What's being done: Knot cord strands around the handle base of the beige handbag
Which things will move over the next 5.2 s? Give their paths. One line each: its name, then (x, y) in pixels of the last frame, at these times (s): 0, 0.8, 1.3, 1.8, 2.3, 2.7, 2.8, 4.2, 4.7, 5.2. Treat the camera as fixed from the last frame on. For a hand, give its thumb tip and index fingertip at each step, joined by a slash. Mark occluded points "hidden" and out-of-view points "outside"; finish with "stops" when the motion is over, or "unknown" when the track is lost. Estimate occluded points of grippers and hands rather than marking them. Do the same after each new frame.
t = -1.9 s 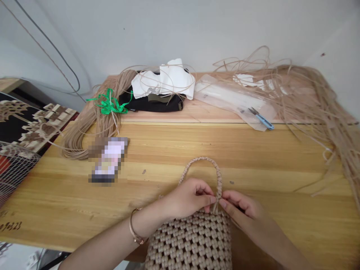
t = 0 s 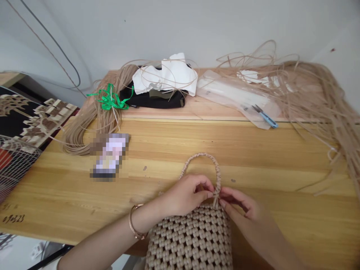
beige handle cord strands: (216, 198) (209, 200) (203, 202) (202, 205) (203, 207) (213, 203) (210, 202) (214, 202) (224, 204) (228, 203)
left hand: (212, 193)/(214, 195) (216, 196)/(213, 197) (214, 204)/(210, 204) (217, 199)/(210, 208) (214, 198)/(209, 205) (214, 204)/(212, 208) (215, 210)/(211, 209) (206, 192)/(213, 200) (221, 205)/(212, 205) (222, 205)/(217, 208)
right hand: (221, 198)/(212, 190) (216, 198)/(214, 205) (216, 198)/(216, 206) (215, 200)/(215, 206) (216, 199)/(215, 202) (213, 197)/(212, 202) (214, 198)/(212, 201) (223, 202)/(215, 206) (224, 206)/(219, 215) (224, 204)/(222, 204)

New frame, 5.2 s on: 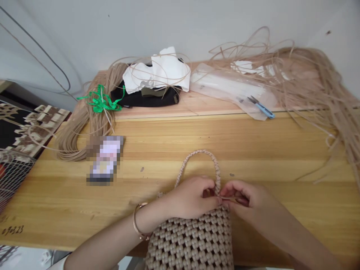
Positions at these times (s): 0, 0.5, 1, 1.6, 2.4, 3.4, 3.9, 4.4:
beige handle cord strands: (227, 199) (225, 197) (227, 210) (226, 206) (226, 202) (231, 206) (225, 203) (226, 207)
left hand: (221, 201)/(216, 205) (226, 199)/(215, 202) (231, 198)/(216, 202) (230, 198)/(217, 204) (227, 206)/(219, 205) (224, 202)/(219, 200) (221, 202)/(222, 201) (226, 212)/(219, 202)
right hand: (223, 200)/(221, 200) (228, 196)/(225, 207) (223, 204)/(226, 210) (226, 203)/(225, 204) (223, 202)/(223, 204) (227, 203)/(230, 207) (223, 209)/(232, 213) (224, 220)/(226, 218)

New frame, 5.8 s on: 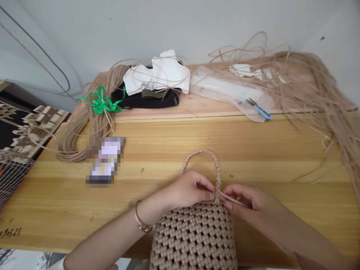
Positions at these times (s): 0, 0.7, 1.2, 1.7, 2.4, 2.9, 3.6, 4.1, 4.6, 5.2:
beige handle cord strands: (228, 198) (227, 197) (227, 197) (227, 197) (225, 197) (225, 197) (225, 198) (223, 198) (220, 197) (215, 192)
left hand: (217, 198)/(221, 198) (213, 196)/(214, 194) (214, 197)/(207, 191) (212, 197)/(209, 195) (209, 196)/(210, 193) (210, 195)/(208, 198) (214, 201)/(213, 194) (212, 201)/(215, 196) (211, 200)/(214, 194) (212, 199)/(212, 193)
right hand: (221, 202)/(218, 205) (219, 198)/(211, 198) (220, 198)/(217, 209) (220, 198)/(221, 211) (219, 197)/(217, 207) (219, 198)/(211, 201) (219, 199)/(216, 209) (220, 201)/(217, 204) (226, 196)/(227, 197) (220, 191)/(213, 199)

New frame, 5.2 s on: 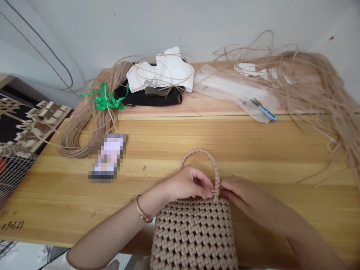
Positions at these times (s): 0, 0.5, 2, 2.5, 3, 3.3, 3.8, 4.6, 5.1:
beige handle cord strands: (218, 192) (217, 193) (219, 197) (217, 197) (217, 196) (210, 198) (205, 200) (202, 205) (202, 212)
left hand: (214, 198)/(215, 193) (216, 199)/(214, 190) (217, 201)/(214, 194) (218, 200)/(214, 196) (218, 198)/(213, 194) (217, 196)/(213, 194) (213, 196)/(211, 202) stops

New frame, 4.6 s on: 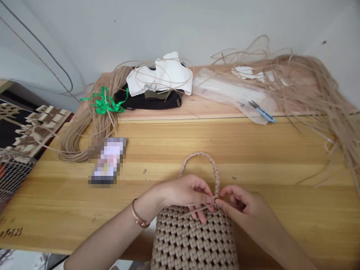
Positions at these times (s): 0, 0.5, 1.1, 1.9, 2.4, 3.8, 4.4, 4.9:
beige handle cord strands: (204, 208) (203, 215) (216, 204) (218, 204) (226, 207) (215, 202) (220, 205) (222, 200)
left hand: (216, 203)/(214, 208) (217, 204)/(213, 207) (219, 206)/(216, 209) (213, 202)/(208, 201) (224, 203)/(218, 205) (212, 196)/(216, 201) (220, 211)/(216, 204) (226, 210)/(217, 201)
right hand: (218, 200)/(220, 204) (218, 200)/(220, 203) (219, 202)/(220, 213) (228, 212)/(227, 219) (231, 211)/(241, 219) (219, 209)/(226, 207) (220, 210)/(226, 208) (219, 205)/(223, 204)

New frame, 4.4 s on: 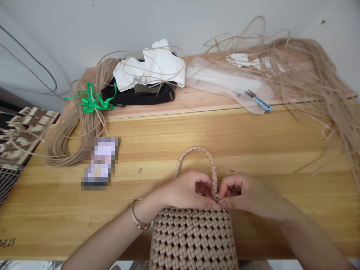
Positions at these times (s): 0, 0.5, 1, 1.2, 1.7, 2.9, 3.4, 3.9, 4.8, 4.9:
beige handle cord strands: (218, 200) (220, 195) (224, 194) (223, 195) (226, 197) (221, 200) (215, 199) stops
left hand: (218, 207)/(215, 199) (224, 206)/(215, 196) (226, 199)/(216, 195) (227, 200)/(215, 196) (221, 202)/(216, 198) (226, 205)/(217, 200) (214, 207)/(212, 204) (222, 205)/(216, 186) (217, 200)/(211, 194) (217, 200)/(212, 195)
right hand: (218, 205)/(225, 202) (217, 200)/(221, 199) (219, 198)/(230, 206) (221, 201)/(227, 205) (224, 203)/(228, 205) (216, 198)/(221, 203) (212, 197)/(221, 199) (220, 200)/(223, 208) (227, 197)/(219, 202) (228, 197)/(222, 206)

